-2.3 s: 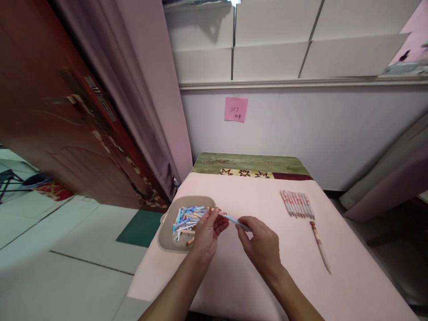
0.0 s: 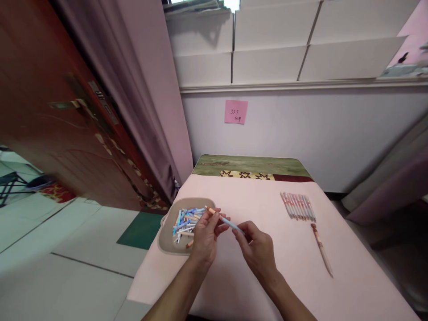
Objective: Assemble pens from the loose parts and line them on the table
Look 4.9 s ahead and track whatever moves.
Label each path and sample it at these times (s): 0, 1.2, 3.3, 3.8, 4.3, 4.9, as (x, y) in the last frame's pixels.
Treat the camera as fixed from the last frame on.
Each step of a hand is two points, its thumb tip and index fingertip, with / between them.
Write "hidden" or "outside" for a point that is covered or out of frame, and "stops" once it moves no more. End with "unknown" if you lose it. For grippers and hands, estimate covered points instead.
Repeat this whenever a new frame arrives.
pen with orange top: (217, 215) (220, 215) (228, 224) (229, 225) (220, 210) (200, 213)
light blue pen barrel: (235, 227) (235, 226) (234, 246) (235, 246) (224, 224) (210, 224)
left hand: (221, 213)/(219, 210) (223, 215)/(224, 217) unknown
right hand: (236, 230)/(237, 235) (235, 230)/(236, 226) (232, 243)/(231, 244) (232, 244)/(231, 246) (220, 225)/(218, 231) (202, 228)/(203, 227)

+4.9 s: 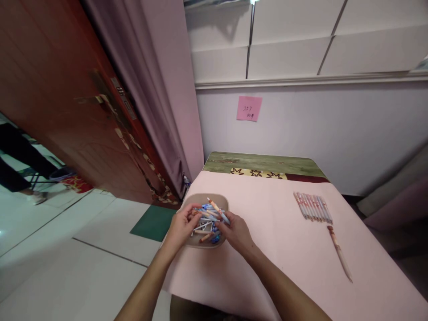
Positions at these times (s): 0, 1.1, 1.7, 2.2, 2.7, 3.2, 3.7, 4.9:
pen with orange top: (215, 207) (249, 233) (251, 246) (260, 251) (332, 238) (336, 237) stops
light blue pen barrel: (225, 218) (258, 245) (259, 259) (264, 268) (337, 254) (340, 249) (344, 251) (346, 261)
left hand: (205, 216)/(203, 213) (235, 214)/(233, 214) (240, 225)/(236, 225) (255, 227)/(248, 222) (253, 249)/(251, 246) (252, 252)/(252, 252) (254, 253)/(253, 253) (204, 220)/(210, 216)
right hand: (217, 221)/(218, 221) (256, 248)/(255, 255) (256, 258)/(254, 268) (257, 262)/(255, 261) (332, 251)/(332, 253) (340, 248)/(338, 252) (343, 250)/(345, 254) (253, 233)/(252, 238)

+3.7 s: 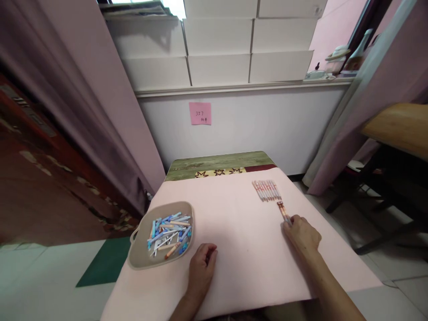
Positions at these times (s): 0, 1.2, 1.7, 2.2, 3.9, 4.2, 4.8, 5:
beige basket of pen parts: (163, 235) (163, 235) (163, 235) (162, 240) (168, 226) stops
left hand: (218, 251)/(218, 251) (165, 236)/(172, 230) (164, 238)/(168, 236) (151, 227)/(151, 217) unknown
right hand: (289, 220)/(292, 223) (215, 232)/(217, 237) (218, 231)/(220, 236) (189, 233)/(195, 229) (202, 230)/(201, 233) stops

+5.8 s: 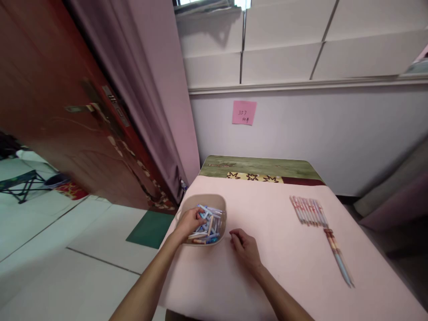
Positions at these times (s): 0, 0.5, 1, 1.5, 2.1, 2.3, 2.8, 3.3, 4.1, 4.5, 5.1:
peach pen barrel: hidden hidden hidden (188, 209) (223, 233) (236, 225) (236, 225) (239, 229) (239, 233) (236, 232) (230, 226)
left hand: (205, 221)/(205, 214) (192, 218)/(194, 217) (204, 226)/(203, 228) (194, 212)/(191, 215) (213, 231)/(211, 230) (185, 221)/(186, 223) (199, 235)/(203, 234) (210, 224)/(213, 226) (207, 224)/(209, 223) unknown
right hand: (234, 235)/(230, 236) (234, 235)/(231, 236) (234, 236)/(231, 237) (237, 234)/(234, 233) (226, 241)/(222, 232) (236, 233)/(233, 234) (238, 230)/(235, 230) (240, 236)/(238, 233) (242, 231)/(238, 232) (240, 230)/(237, 231) (231, 226)/(231, 226)

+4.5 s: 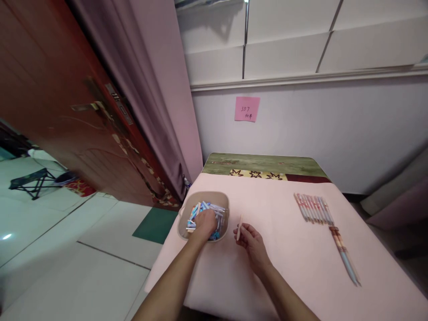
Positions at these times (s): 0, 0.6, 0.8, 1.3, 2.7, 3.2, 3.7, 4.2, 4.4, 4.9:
light blue pen barrel: (349, 269) (349, 269) (349, 269) (349, 269) (349, 269) (349, 269) (349, 269) (349, 269) (349, 269) (348, 258)
beige basket of pen parts: (204, 216) (205, 216) (205, 217) (204, 216) (211, 230) stops
peach pen barrel: (239, 228) (232, 222) (223, 209) (219, 211) hidden (224, 226) (230, 233) (234, 220) (227, 229) (227, 229)
right hand: (242, 227)/(239, 228) (233, 222)/(233, 222) (223, 214)/(223, 208) (218, 215)/(218, 213) (228, 257)/(224, 257) (226, 240)/(222, 235) (233, 240)/(231, 243) (235, 230)/(234, 231) (239, 224)/(238, 221) (350, 259)/(353, 265)

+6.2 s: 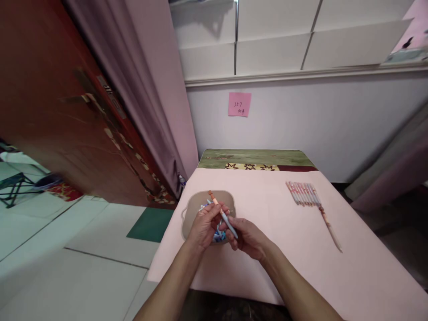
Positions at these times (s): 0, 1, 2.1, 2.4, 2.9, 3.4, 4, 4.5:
pen with orange top: (216, 203) (203, 193) (199, 201) (190, 198) (181, 197) (178, 197) (187, 197) (199, 201)
light blue pen barrel: (229, 226) (217, 207) (222, 213) (225, 210) hidden hidden hidden hidden
peach pen barrel: (225, 215) (225, 215) (225, 215) (225, 215) (218, 213) (212, 211) (218, 221) (222, 219)
left hand: (221, 205)/(222, 204) (209, 195)/(208, 194) (203, 201)/(202, 199) (192, 198)/(191, 195) (183, 196)/(181, 194) (181, 196)/(180, 195) (190, 196)/(189, 194) (204, 199)/(203, 198)
right hand: (230, 214)/(222, 228) (217, 196)/(214, 214) (223, 214)/(221, 218) (230, 211)/(230, 217) (208, 214)/(211, 216) (214, 215)/(216, 216) (223, 228)/(223, 230) (225, 224)/(226, 227)

